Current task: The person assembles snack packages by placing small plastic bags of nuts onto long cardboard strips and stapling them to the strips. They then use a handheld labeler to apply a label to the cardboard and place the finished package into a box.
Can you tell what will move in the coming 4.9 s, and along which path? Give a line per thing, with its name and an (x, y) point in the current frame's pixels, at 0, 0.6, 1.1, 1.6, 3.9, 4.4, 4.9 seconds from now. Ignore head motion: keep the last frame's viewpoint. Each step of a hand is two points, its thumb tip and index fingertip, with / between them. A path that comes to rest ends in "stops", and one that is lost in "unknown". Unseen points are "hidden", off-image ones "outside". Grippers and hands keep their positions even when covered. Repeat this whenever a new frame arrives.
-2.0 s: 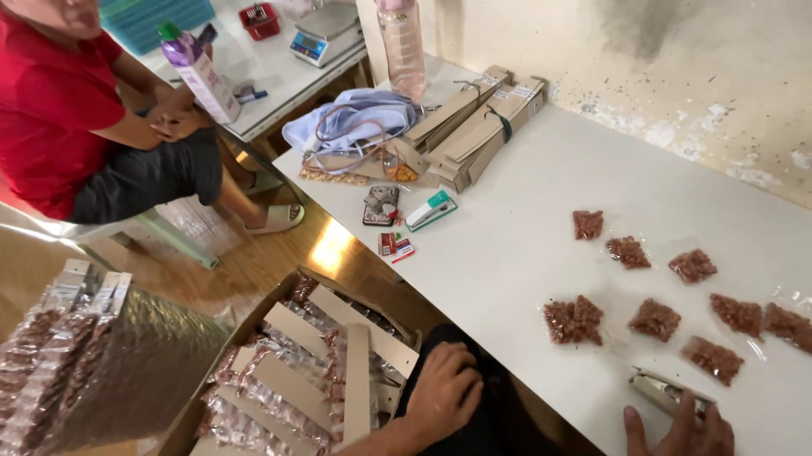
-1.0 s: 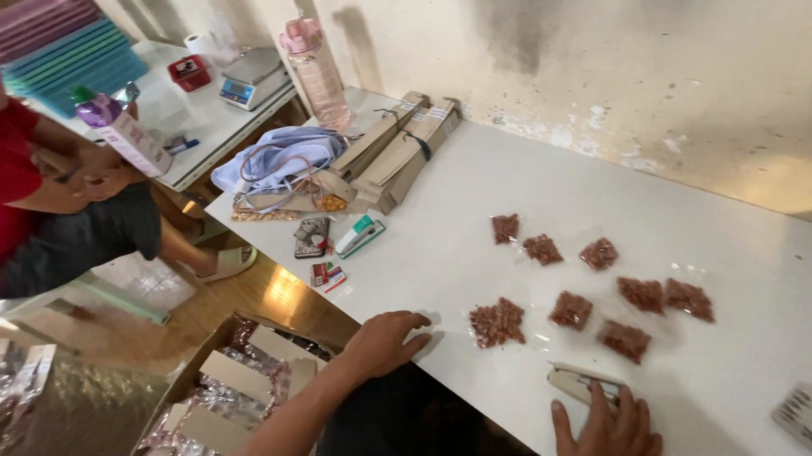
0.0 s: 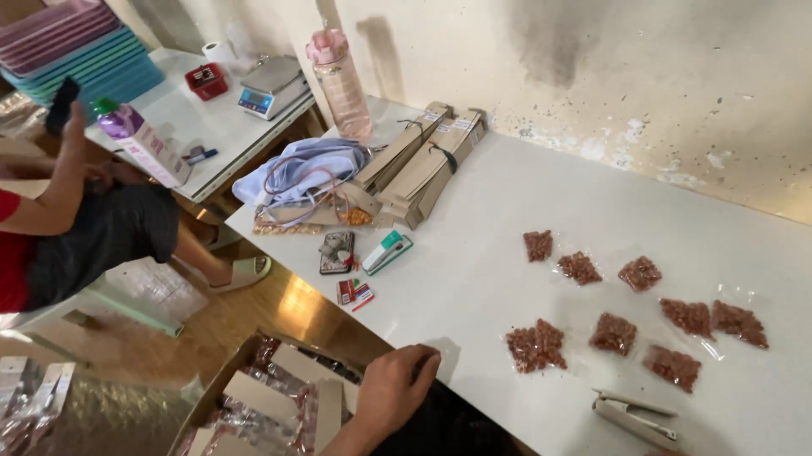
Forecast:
cardboard strip bundle with orange band: hidden hidden hidden (425, 157) (428, 151) (459, 170) (565, 432)
cardboard strip bundle with dark green tie: (434, 167) (434, 167) (434, 167) (453, 168) stops
left hand: (436, 358)/(434, 360) (429, 274)/(432, 272) (429, 215)/(417, 188) (441, 223)/(450, 203) (414, 186)/(398, 176) (435, 237)/(416, 219) outside/(497, 414)

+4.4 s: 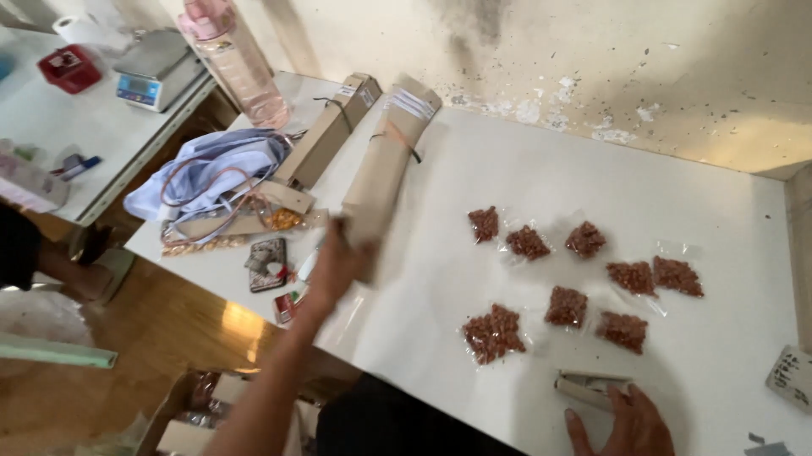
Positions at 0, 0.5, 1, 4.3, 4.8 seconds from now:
cardboard strip bundle with orange band: (384, 165) (532, 440) outside (338, 164) (338, 164)
left hand: (369, 244)/(346, 225) outside/(463, 428) outside (281, 182)/(286, 157) (214, 170)/(216, 160)
right hand: (568, 412)/(611, 387) (518, 426)/(524, 401) outside/(569, 419) unknown

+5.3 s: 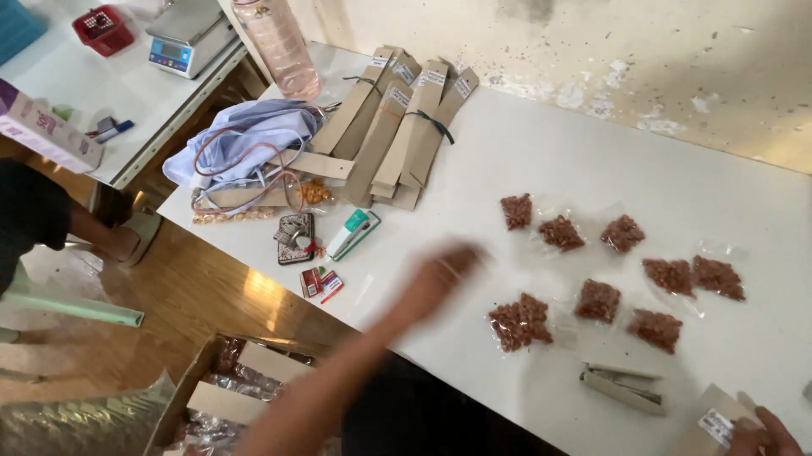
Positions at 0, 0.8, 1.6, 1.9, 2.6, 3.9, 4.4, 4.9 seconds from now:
cardboard strip with Hot & Spicy label: (275, 188) (264, 282) (261, 274) (230, 291) (352, 299) (405, 314) stops
patterned ink pad tin: (296, 238) (296, 238) (297, 231) (306, 242) (479, 337) (534, 327) stops
date stamp with red and white handle: (294, 237) (294, 237) (299, 228) (346, 257) (481, 339) (551, 329) (528, 346) (520, 334)
left hand: (434, 248)/(453, 245) (276, 284)/(277, 277) (254, 262)/(261, 264) (225, 286)/(229, 284) (343, 289)/(346, 291) (456, 312)/(459, 290) stops

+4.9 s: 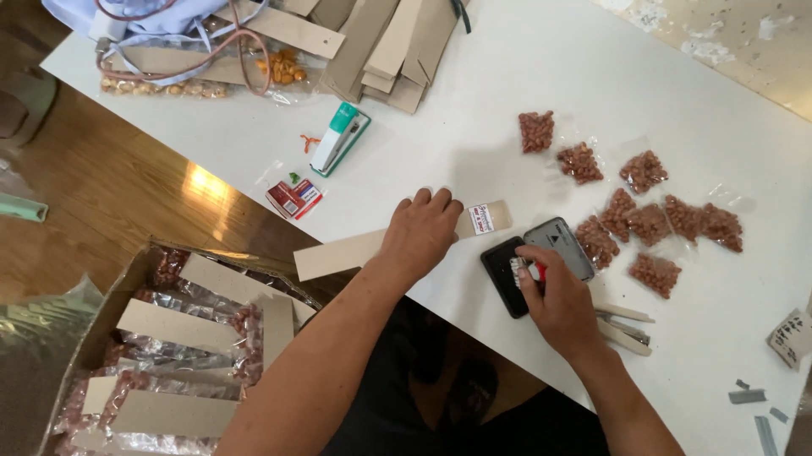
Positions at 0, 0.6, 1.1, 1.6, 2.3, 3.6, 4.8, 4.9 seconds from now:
green and white stapler: (339, 138) (339, 138) (339, 138) (339, 138) (339, 138) outside (565, 194) (499, 150)
cardboard strip with Hot & Spicy label: (396, 241) (384, 244) (398, 240) (398, 240) (394, 247) (636, 222) (570, 227) (568, 224)
patterned ink pad tin: (530, 263) (530, 263) (530, 263) (519, 261) (499, 210) (391, 171) stops
date stamp with red and white handle: (528, 270) (481, 208) (601, 227) (596, 234) (502, 200) (395, 167) stops
left hand: (449, 235)/(453, 212) (447, 233)/(449, 211) (470, 246)/(464, 228) (475, 289)/(478, 267) (420, 240)/(415, 211) (584, 244)/(575, 250) (562, 226)/(572, 221) (558, 220)/(569, 214)
right hand: (519, 267)/(526, 249) (476, 205)/(482, 191) (614, 222)/(623, 211) (628, 227)/(628, 223) (481, 226)/(520, 193) outside (560, 147)/(575, 129) (508, 181)/(527, 150)

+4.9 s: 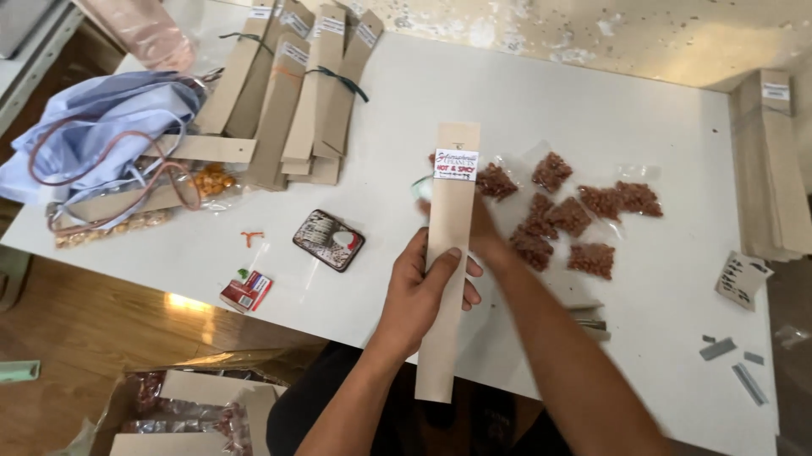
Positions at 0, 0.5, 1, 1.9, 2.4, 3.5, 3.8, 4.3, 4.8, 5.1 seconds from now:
beige metal stapler: (587, 322) (587, 322) (550, 318) (510, 191) (504, 240) (500, 197) (504, 229) (632, 244) (531, 234) (534, 220)
green and white stapler: (422, 190) (405, 208) stops
cardboard strip with Hot & Spicy label: (447, 256) (426, 233) (470, 165) (406, 112) (465, 116) (480, 108) (564, 138) (467, 131) (514, 144) (518, 133)
small bag of red nuts: (444, 165) (444, 165) (457, 175) (479, 193) (460, 279) (470, 261) (473, 266) (477, 274) hidden hidden
small bag of red nuts: (570, 217) (570, 217) (570, 217) (570, 217) (570, 217) (570, 217) (570, 217) (593, 257) (495, 292) (493, 276)
left hand: (452, 250)/(463, 241) (435, 237)/(437, 222) (453, 256)/(444, 243) (418, 234)/(420, 211) (452, 230)/(473, 240) (470, 245)/(472, 237) (494, 266)/(468, 215) (473, 246)/(482, 252) (502, 262)/(508, 275) (482, 253)/(496, 266)
right hand: (437, 216)/(446, 183) (464, 239)/(453, 218) (538, 312)/(558, 274) (506, 201)/(518, 189) (485, 250)/(502, 252) (525, 166)/(489, 185) (553, 181)/(510, 198) (613, 257)/(627, 244) (496, 252)/(521, 227) (550, 182)/(528, 198)

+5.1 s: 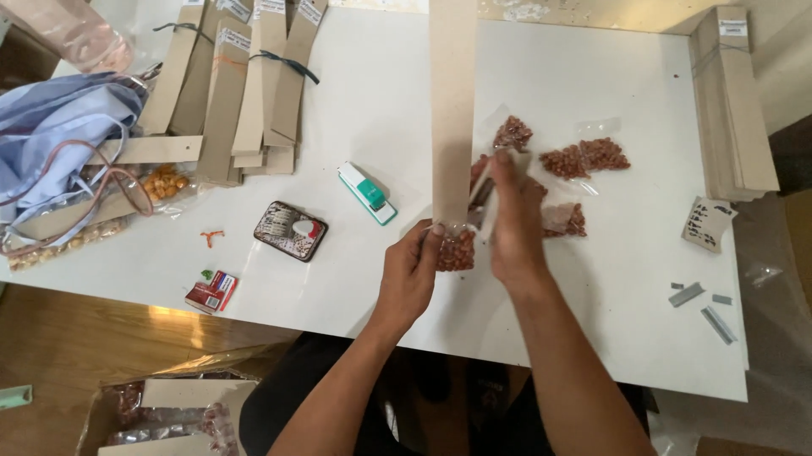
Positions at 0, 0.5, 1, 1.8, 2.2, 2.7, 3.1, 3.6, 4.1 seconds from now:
beige metal stapler: (486, 186) (552, 214) (502, 225) (508, 196) (521, 251) (504, 287) (536, 225) (513, 222) (520, 207)
cardboard strip with Hot & Spicy label: (453, 95) (468, 110) (446, 121) (484, 133) (441, 166) (473, 157) (473, 142) (481, 133) (520, 149)
small bag of red nuts: (454, 248) (464, 263) (454, 271) hidden hidden hidden hidden (470, 285) hidden
small bag of red nuts: (506, 229) (506, 229) (500, 259) (472, 273) (465, 287) (467, 298) (474, 280) (469, 275) hidden
small bag of red nuts: (534, 193) (534, 193) (534, 193) (534, 193) (534, 193) (514, 218) (499, 238) (472, 258) (492, 289)
left hand: (437, 226)/(455, 238) (452, 253)/(466, 232) (443, 230)/(442, 227) (458, 249)/(466, 247) (435, 250)/(444, 239) (465, 243)/(471, 258) (480, 254)/(482, 239) (457, 222)/(463, 237) (492, 256)/(498, 253)
right hand: (487, 144)/(475, 164) (542, 209)/(541, 200) (492, 223)/(496, 211) (509, 192)/(493, 206) (516, 262)/(520, 241) (479, 300)/(470, 272) (515, 225)/(535, 222) (492, 228)/(502, 229) (550, 162)/(510, 183)

